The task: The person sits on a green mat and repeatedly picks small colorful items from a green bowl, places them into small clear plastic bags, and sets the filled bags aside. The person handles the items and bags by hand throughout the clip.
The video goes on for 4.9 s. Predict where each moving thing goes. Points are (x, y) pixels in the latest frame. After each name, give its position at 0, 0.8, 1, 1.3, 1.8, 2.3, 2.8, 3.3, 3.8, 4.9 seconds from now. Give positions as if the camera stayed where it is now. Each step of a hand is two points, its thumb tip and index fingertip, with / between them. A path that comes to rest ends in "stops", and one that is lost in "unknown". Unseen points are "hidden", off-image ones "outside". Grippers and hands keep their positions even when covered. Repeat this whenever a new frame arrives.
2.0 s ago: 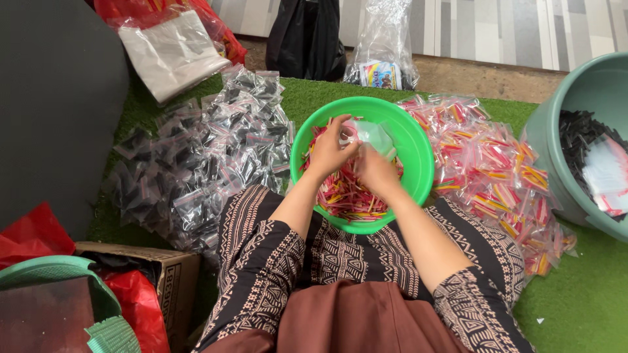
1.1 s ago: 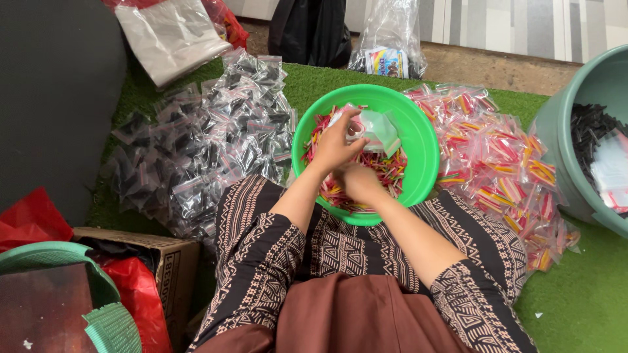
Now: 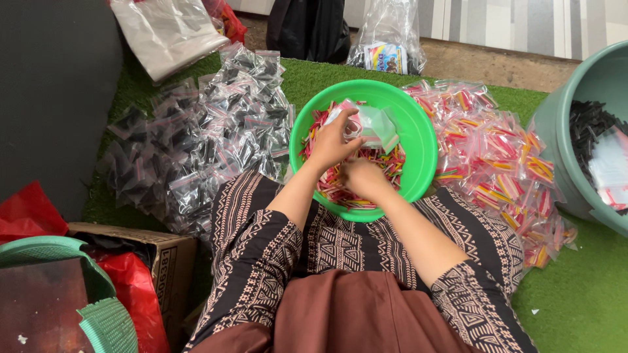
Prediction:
small clear zip bag: (352, 126) (361, 136) (357, 132) (357, 133) (356, 133) (365, 135) (367, 139) (367, 142) (469, 125) hidden
left hand: (364, 140)/(357, 111) (368, 149)/(364, 119) (367, 145)/(362, 115) (367, 146)/(361, 117) (364, 144)/(359, 117) (370, 151)/(368, 116) (358, 130)/(358, 130) (363, 136)/(363, 137) (339, 116)/(338, 112) (344, 122)/(343, 118)
right hand: (344, 178)/(345, 175) (379, 136)/(381, 124) (371, 169)/(372, 166) (365, 174)/(367, 169) (371, 156)/(370, 152) (368, 144)/(370, 131) (380, 138)/(381, 124) (371, 143)/(376, 126) (483, 123)/(487, 110) (383, 134)/(383, 131)

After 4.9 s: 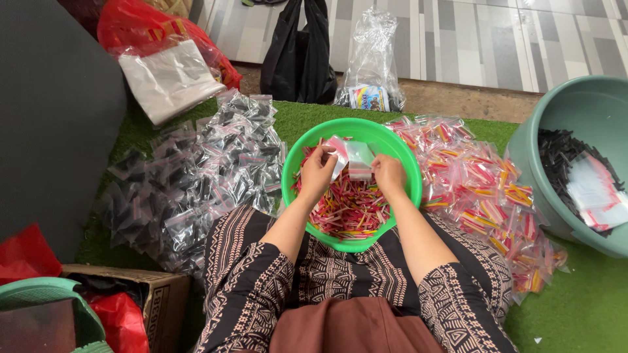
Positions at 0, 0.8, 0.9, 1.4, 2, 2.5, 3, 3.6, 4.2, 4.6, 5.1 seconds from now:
small clear zip bag: (360, 157) (357, 150) (354, 154) (350, 165) (357, 167) (358, 171) (339, 163) (340, 162) (345, 170) (338, 165) (339, 163)
left hand: (335, 157)/(334, 153) (346, 161)/(349, 163) (341, 157)/(342, 163) (349, 164)/(345, 167) (352, 176)/(346, 182) (358, 181)/(356, 167) (344, 170)/(336, 152) (353, 169)/(338, 147) (356, 180)/(347, 162) (352, 168)/(341, 154) (351, 167)/(340, 154)
right hand: (373, 166)/(373, 164) (376, 148)/(386, 138) (371, 151)/(385, 136) (352, 173)/(345, 168) (363, 162)/(364, 163) (361, 176)/(359, 164) (352, 174)/(351, 167) (338, 195)/(337, 190) (352, 164)/(351, 153) (348, 190)/(346, 184) (354, 178)/(353, 175)

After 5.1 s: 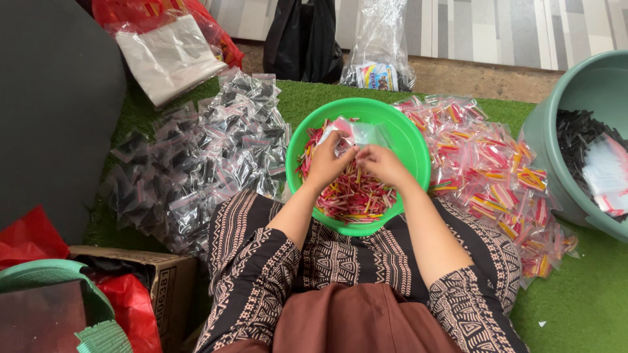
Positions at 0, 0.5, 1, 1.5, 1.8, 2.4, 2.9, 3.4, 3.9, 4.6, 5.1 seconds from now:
small red stick: hidden hidden hidden (362, 161) (376, 138) hidden hidden hidden hidden hidden hidden
left hand: (357, 149)/(346, 135) (362, 158)/(351, 136) (352, 144)/(344, 135) (356, 152)/(341, 128) (361, 157)/(349, 130) (360, 154)/(347, 130) (357, 154)/(343, 131) (360, 167)/(349, 137) (350, 164)/(332, 138) (355, 163)/(353, 134) (354, 161)/(356, 135)
right hand: (359, 161)/(359, 158) (370, 141)/(370, 136) (340, 184)/(343, 174) (363, 168)/(369, 161) (383, 143)/(383, 139) (364, 160)/(362, 153) (358, 186)/(355, 177) (374, 140)/(375, 134) (364, 150)/(367, 133) (365, 160)/(365, 134) (366, 159)/(367, 133)

